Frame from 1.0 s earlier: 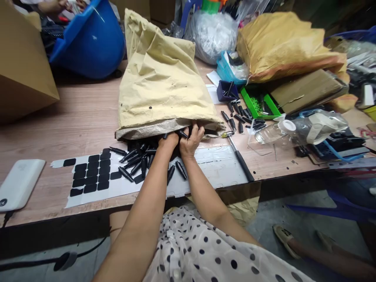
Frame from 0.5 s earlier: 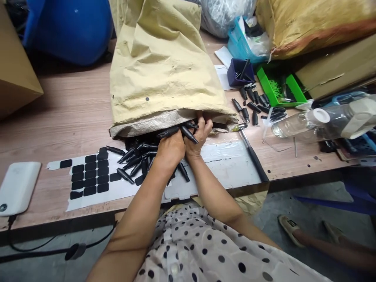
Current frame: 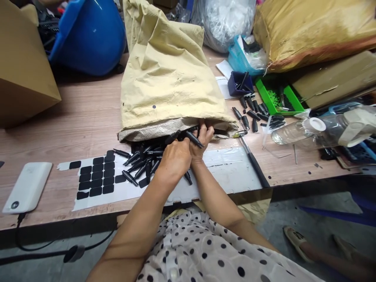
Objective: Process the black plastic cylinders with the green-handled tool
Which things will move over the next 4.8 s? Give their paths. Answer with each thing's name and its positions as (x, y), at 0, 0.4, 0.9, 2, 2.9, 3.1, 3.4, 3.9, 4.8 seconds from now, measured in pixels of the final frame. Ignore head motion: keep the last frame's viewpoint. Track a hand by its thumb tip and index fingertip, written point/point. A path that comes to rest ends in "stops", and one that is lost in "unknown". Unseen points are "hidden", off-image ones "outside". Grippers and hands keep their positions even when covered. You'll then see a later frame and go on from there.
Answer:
small hammer with green-tipped head: (250, 156) (250, 156) (250, 156) (250, 156) (272, 166) (243, 214) (195, 197) (177, 189) (225, 161)
handful of black plastic cylinders: (182, 139) (166, 152) (159, 155) stops
left hand: (182, 148)/(187, 146) (172, 157)/(169, 147) (154, 157)/(130, 144) (142, 167)/(133, 155) (160, 178)/(162, 174) (163, 175)/(164, 171) stops
right hand: (193, 130)/(196, 120) (192, 130)/(194, 121) (194, 130)/(194, 121) (216, 165)/(216, 155) (267, 179)/(252, 176) (234, 210)/(225, 199) (192, 204)/(186, 192) (178, 193)/(169, 179) (221, 160)/(219, 153)

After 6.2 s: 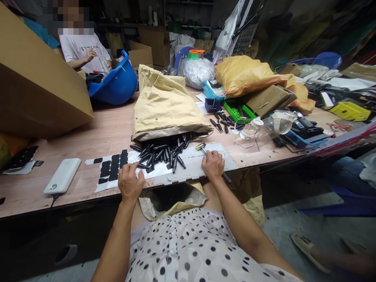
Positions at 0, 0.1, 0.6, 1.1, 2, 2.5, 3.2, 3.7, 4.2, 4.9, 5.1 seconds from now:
small hammer with green-tipped head: (210, 161) (211, 160) (211, 160) (211, 160) (176, 182) (178, 182) (208, 160) (205, 159) (205, 159) (205, 162) (182, 177)
black plastic cylinder: (142, 166) (141, 165) (139, 170) (162, 170) (159, 172) (159, 173) (161, 173) (173, 196) hidden hidden hidden
black plastic cylinder: hidden hidden (175, 165) (175, 165) (175, 165) (175, 165) (175, 165) (175, 165) (174, 163) (164, 174) (163, 173)
left hand: (140, 170)/(141, 165) (136, 168)/(137, 161) (133, 172)/(135, 171) (159, 172)/(160, 170) (162, 174)/(162, 172) (160, 174)/(161, 172) (160, 173)/(159, 174) (168, 198)/(169, 198) (175, 165)/(173, 165) (163, 174)/(163, 172) (164, 174)/(164, 172)
right hand: (205, 157)/(205, 153) (205, 156)/(205, 153) (205, 157)/(205, 152) (207, 158)/(207, 154) (177, 184)/(167, 175) (179, 184)/(170, 175) (206, 158)/(203, 154) (203, 159)/(202, 154) (202, 158)/(201, 155) (203, 161)/(198, 156) (185, 176)/(178, 169)

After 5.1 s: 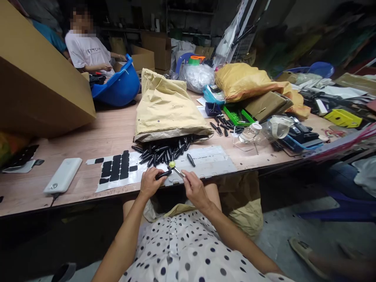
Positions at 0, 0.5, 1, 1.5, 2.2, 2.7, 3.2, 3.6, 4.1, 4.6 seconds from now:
small hammer with green-tipped head: (183, 178) (181, 183) (192, 174) (210, 161) (208, 161) (208, 161) (208, 160) (179, 180) (181, 181) (205, 164)
black plastic cylinder: (191, 160) (191, 160) (191, 160) (191, 160) (191, 160) (200, 159) (166, 174) (161, 175) stops
left hand: (165, 175)/(165, 173) (164, 177)/(165, 175) (163, 176)/(163, 175) (163, 178)/(162, 176) (180, 194)/(181, 193) (192, 161)/(189, 160) (162, 174)/(161, 172) stops
right hand: (186, 177)/(179, 170) (181, 183)/(172, 175) (192, 174)/(186, 165) (208, 160)/(205, 155) (206, 159)/(204, 154) (205, 159)/(203, 154) (206, 158)/(204, 156) (178, 178)/(171, 171) (179, 179)/(171, 172) (202, 162)/(199, 157)

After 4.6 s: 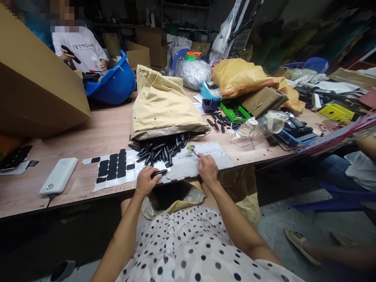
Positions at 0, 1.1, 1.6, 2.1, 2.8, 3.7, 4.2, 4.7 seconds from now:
small hammer with green-tipped head: (202, 161) (204, 158) (205, 159) (188, 172) (178, 180) (203, 163) stops
black plastic cylinder: hidden (152, 162) (157, 167) (160, 172) (159, 172) (160, 175) (166, 191) hidden
left hand: (159, 174)/(160, 172) (158, 162)/(156, 160) (155, 168)/(155, 166) (159, 173)/(159, 170) (159, 174)/(160, 171) (159, 176)/(159, 173) (164, 191)/(164, 189) (150, 163)/(147, 161)
right hand: (199, 159)/(196, 155) (201, 156)/(201, 152) (201, 156)/(201, 152) (186, 170)/(180, 164) (175, 179)/(167, 171) (199, 161)/(197, 155) stops

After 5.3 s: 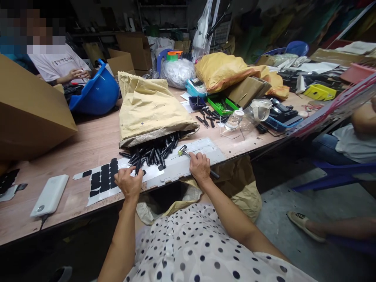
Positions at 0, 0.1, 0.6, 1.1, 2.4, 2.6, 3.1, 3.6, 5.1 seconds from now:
small hammer with green-tipped head: (196, 160) (196, 161) (191, 164) (174, 181) (199, 160) (199, 160) (199, 160) (197, 160) (174, 179)
black plastic cylinder: (138, 167) (143, 171) (155, 176) (157, 176) (157, 177) (165, 185) hidden hidden hidden
black plastic cylinder: hidden hidden hidden hidden hidden hidden hidden (133, 170) (156, 175)
left hand: (139, 168)/(138, 168) (143, 172)/(143, 171) (157, 176)/(156, 174) (158, 176)/(159, 175) (158, 178)/(158, 176) (164, 187)/(165, 185) (148, 174)/(146, 172) (135, 171)/(134, 171) (157, 176)/(157, 174)
right hand: (191, 159)/(190, 153) (191, 159)/(190, 153) (187, 163)/(182, 159) (171, 182)/(161, 175) (195, 158)/(192, 153) (195, 158)/(192, 153) (194, 158)/(192, 152) (194, 158)/(191, 153) (169, 179)/(160, 171)

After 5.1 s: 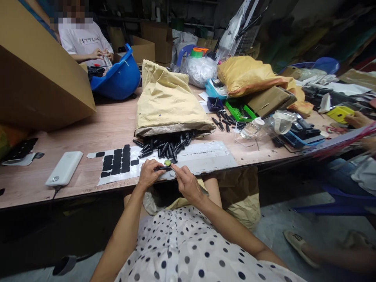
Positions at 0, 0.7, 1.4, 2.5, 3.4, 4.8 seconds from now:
small hammer with green-tipped head: (181, 175) (209, 162) (208, 162) (207, 162) (181, 175) (207, 160)
black plastic cylinder: (163, 168) (165, 169) (172, 178) hidden hidden hidden
black plastic cylinder: hidden hidden hidden (154, 163) (164, 167) (162, 169)
left hand: (164, 169)/(164, 168) (164, 170)/(165, 167) (169, 178)/(169, 177) (153, 164)/(153, 162) (164, 168)/(164, 166) (164, 170)/(165, 166)
right hand: (177, 174)/(169, 165) (205, 158)/(201, 152) (203, 158)/(202, 151) (202, 157)/(201, 151) (179, 171)/(170, 162) (204, 155)/(200, 151)

